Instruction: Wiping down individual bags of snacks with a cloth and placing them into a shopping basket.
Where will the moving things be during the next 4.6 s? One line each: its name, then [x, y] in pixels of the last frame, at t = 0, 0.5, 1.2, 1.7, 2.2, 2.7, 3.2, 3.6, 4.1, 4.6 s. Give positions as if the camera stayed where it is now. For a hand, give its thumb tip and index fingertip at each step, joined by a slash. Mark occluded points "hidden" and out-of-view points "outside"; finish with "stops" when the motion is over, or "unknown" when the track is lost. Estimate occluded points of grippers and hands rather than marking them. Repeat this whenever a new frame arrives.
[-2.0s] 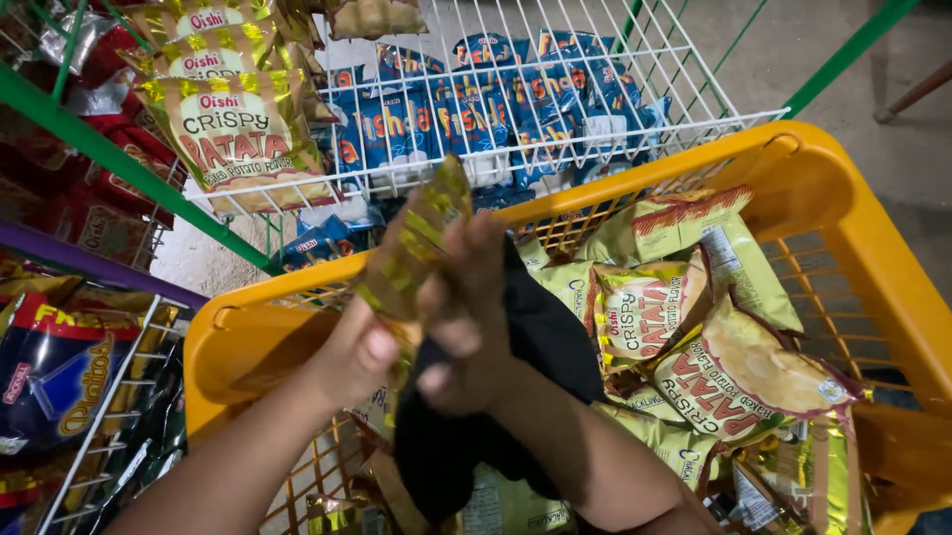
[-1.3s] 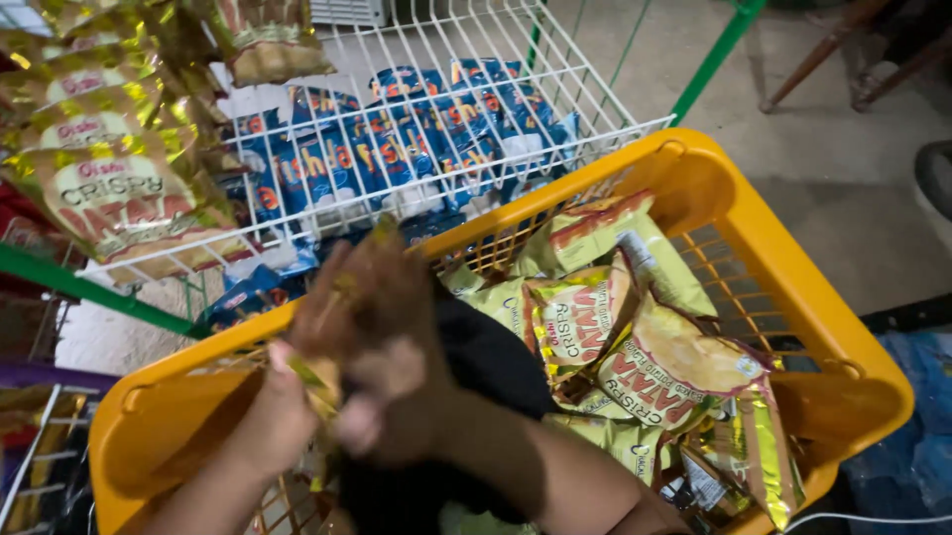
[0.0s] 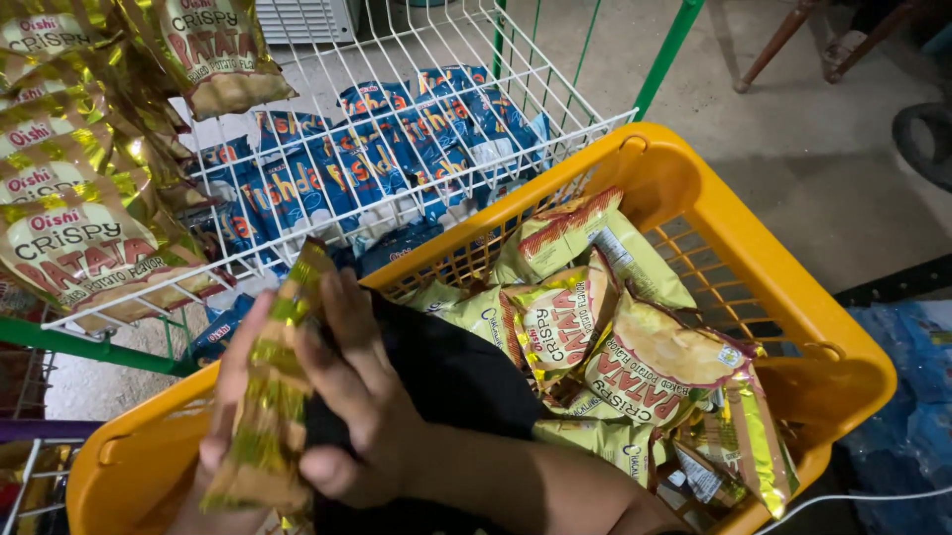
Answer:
gold Oishi Crispy Patata snack bag: [277, 389] [327, 398] [289, 429] [320, 430] [333, 426] [294, 432] [289, 407] [303, 409] [330, 423] [298, 390]
black cloth: [431, 389] [443, 402] [432, 403] [436, 404] [436, 425] [437, 404] [439, 389] [446, 389] [448, 404] [447, 387]
left hand: [237, 416]/[301, 289] [284, 478]/[318, 323] [299, 406]/[325, 334] [288, 423]/[331, 322] [298, 423]/[338, 316] [268, 439]/[313, 339] [306, 399]/[340, 318] [276, 412]/[340, 297] [293, 451]/[337, 331] [280, 419]/[340, 303]
right hand: [324, 436]/[303, 317] [368, 372]/[354, 261] [303, 507]/[267, 397] [335, 408]/[307, 301] [353, 349]/[333, 258] [335, 415]/[312, 312] [332, 431]/[310, 304] [339, 407]/[323, 294] [360, 370]/[353, 260] [334, 447]/[313, 321]

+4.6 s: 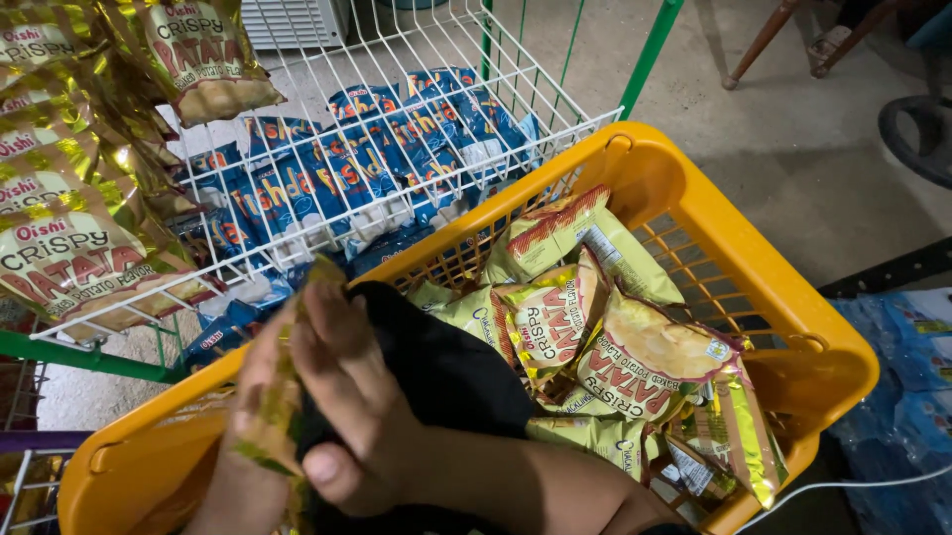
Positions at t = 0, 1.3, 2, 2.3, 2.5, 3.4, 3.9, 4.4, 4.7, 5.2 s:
gold Oishi Crispy Patata snack bag: [283, 394] [324, 434] [309, 410] [287, 417] [311, 412] [325, 411] [313, 407] [315, 424] [330, 420] [276, 378]
black cloth: [431, 386] [441, 398] [432, 420] [417, 401] [422, 425] [441, 411] [445, 401] [435, 402] [424, 426] [416, 418]
left hand: [263, 424]/[324, 307] [304, 443]/[342, 333] [264, 455]/[304, 328] [268, 410]/[318, 305] [273, 421]/[317, 313] [294, 403]/[334, 314] [271, 422]/[320, 313] [292, 396]/[329, 317] [303, 425]/[325, 327] [265, 393]/[281, 299]
right hand: [319, 450]/[295, 325] [367, 409]/[335, 287] [346, 364]/[337, 260] [328, 449]/[302, 313] [342, 358]/[332, 252] [343, 350]/[325, 281] [344, 389]/[322, 351] [341, 362]/[320, 278] [358, 337]/[344, 250] [335, 370]/[321, 269]

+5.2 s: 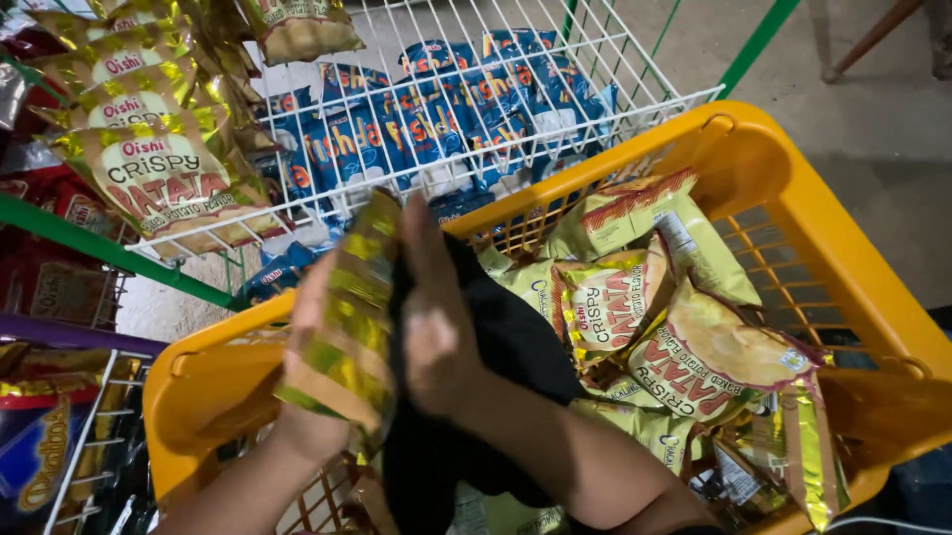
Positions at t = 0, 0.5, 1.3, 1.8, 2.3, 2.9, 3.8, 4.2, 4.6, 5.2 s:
gold Oishi Crispy Patata snack bag: [351, 320] [330, 297] [361, 328] [334, 299] [346, 283] [365, 337] [368, 335] [374, 359] [382, 366] [328, 323]
black cloth: [483, 379] [464, 373] [469, 382] [467, 382] [469, 377] [460, 382] [452, 391] [458, 384] [462, 388] [462, 378]
left hand: [344, 332]/[359, 243] [346, 335]/[362, 275] [340, 335]/[388, 252] [336, 318]/[381, 255] [378, 335]/[384, 245] [347, 320]/[387, 256] [336, 341]/[372, 255] [345, 319]/[388, 263] [361, 349]/[395, 278] [299, 347]/[355, 264]
right hand: [411, 320]/[402, 217] [387, 355]/[355, 264] [403, 332]/[378, 242] [361, 384]/[361, 265] [354, 423]/[341, 302] [417, 334]/[404, 217] [417, 311]/[402, 197] [405, 348]/[389, 235] [422, 332]/[388, 234] [389, 359]/[372, 252]

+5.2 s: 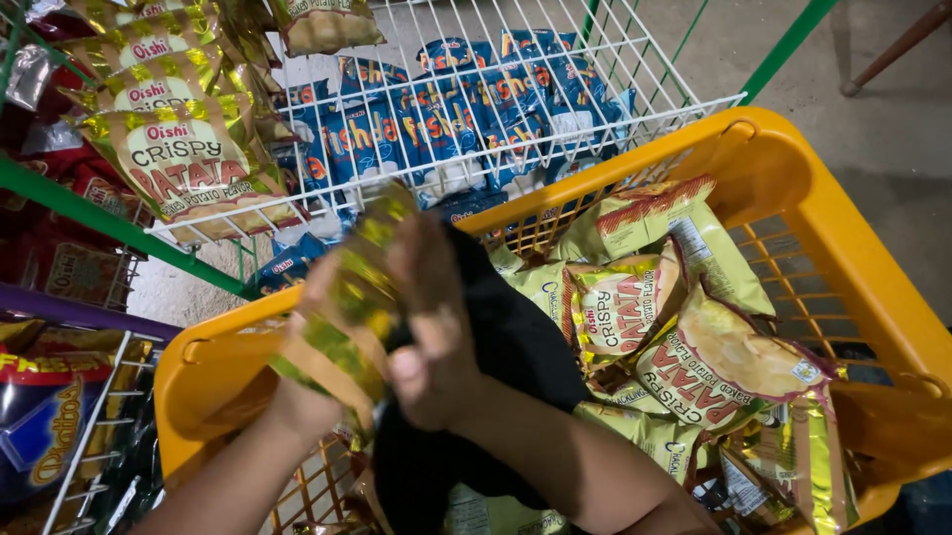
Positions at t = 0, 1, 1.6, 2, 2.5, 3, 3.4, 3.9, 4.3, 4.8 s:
gold Oishi Crispy Patata snack bag: [351, 312] [409, 304] [397, 297] [379, 296] [384, 292] [417, 344] [409, 353] [421, 330] [421, 324] [451, 326]
black cloth: [483, 374] [472, 401] [473, 408] [471, 400] [474, 398] [486, 401] [473, 407] [515, 392] [519, 381] [522, 383]
left hand: [323, 333]/[379, 255] [432, 351]/[393, 283] [402, 350]/[363, 283] [392, 336]/[353, 282] [397, 337]/[358, 282] [279, 360]/[415, 288] [386, 418]/[426, 303] [409, 408]/[414, 284] [400, 394]/[405, 304] [438, 391]/[429, 287]
right hand: [411, 351]/[400, 243] [518, 288]/[557, 199] [511, 300]/[498, 199] [522, 281]/[504, 199] [525, 282]/[493, 202] [537, 252]/[507, 201] [491, 324]/[472, 241] [556, 262]/[505, 201] [597, 214]/[535, 171] [631, 223]/[581, 186]

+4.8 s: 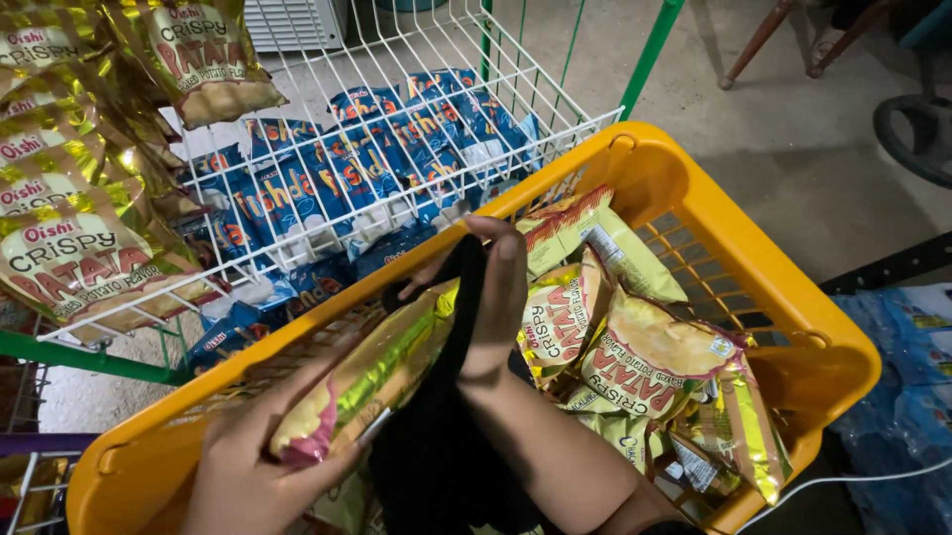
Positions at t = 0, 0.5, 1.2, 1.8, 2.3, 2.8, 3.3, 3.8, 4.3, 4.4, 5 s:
gold Oishi Crispy Patata snack bag: [369, 379] [382, 391] [347, 416] [353, 388] [352, 377] [354, 384] [347, 396] [338, 383] [276, 329] [263, 322] [233, 309]
black cloth: [439, 424] [449, 432] [450, 449] [404, 465] [406, 456] [404, 464] [419, 442] [427, 438] [394, 413] [395, 415] [388, 421]
left hand: [367, 447]/[339, 345] [369, 459]/[354, 355] [152, 487]/[302, 390] [355, 415]/[340, 341] [336, 402]/[321, 352] [356, 405]/[341, 365] [351, 422]/[342, 371] [354, 394]/[344, 364] [266, 344]/[281, 349] [243, 339]/[268, 343] [227, 346]/[250, 353]
right hand: [510, 251]/[463, 223] [508, 234]/[457, 229] [446, 254]/[413, 242] [378, 329]/[369, 293] [401, 299]/[377, 277] [357, 304]/[326, 299] [344, 331]/[330, 310] [348, 341]/[341, 323] [364, 290]/[383, 221] [365, 285]/[389, 217] [321, 338]/[356, 251]

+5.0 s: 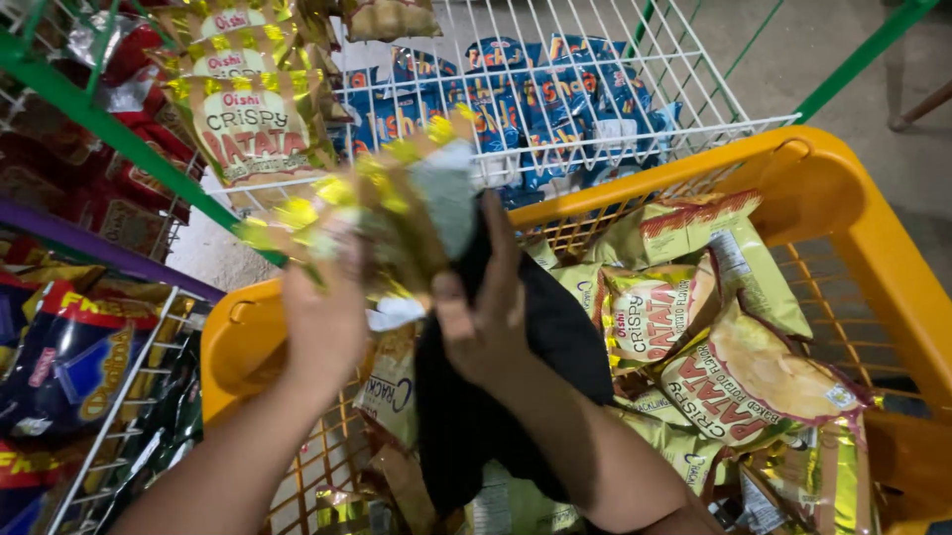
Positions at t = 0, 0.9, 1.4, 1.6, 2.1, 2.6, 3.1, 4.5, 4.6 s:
gold Oishi Crispy Patata snack bag: [379, 215] [461, 274] [450, 263] [411, 233] [479, 269] [431, 240] [412, 239] [434, 265] [467, 288]
black cloth: [491, 364] [510, 362] [509, 364] [503, 363] [509, 379] [496, 370] [491, 362] [503, 368] [505, 369]
left hand: [367, 248]/[381, 261] [460, 291]/[442, 284] [453, 260]/[424, 284] [393, 234]/[410, 235] [451, 276]/[397, 210] [422, 326]/[389, 183] [363, 279]/[416, 179] [399, 280]/[457, 192] [431, 315]/[478, 208]
right hand: [451, 266]/[505, 193] [606, 243]/[634, 187] [579, 217]/[588, 170] [480, 236]/[554, 169] [626, 253]/[630, 179] [502, 416]/[502, 267] [430, 406]/[421, 269] [458, 369]/[458, 246] [526, 295]/[536, 176]

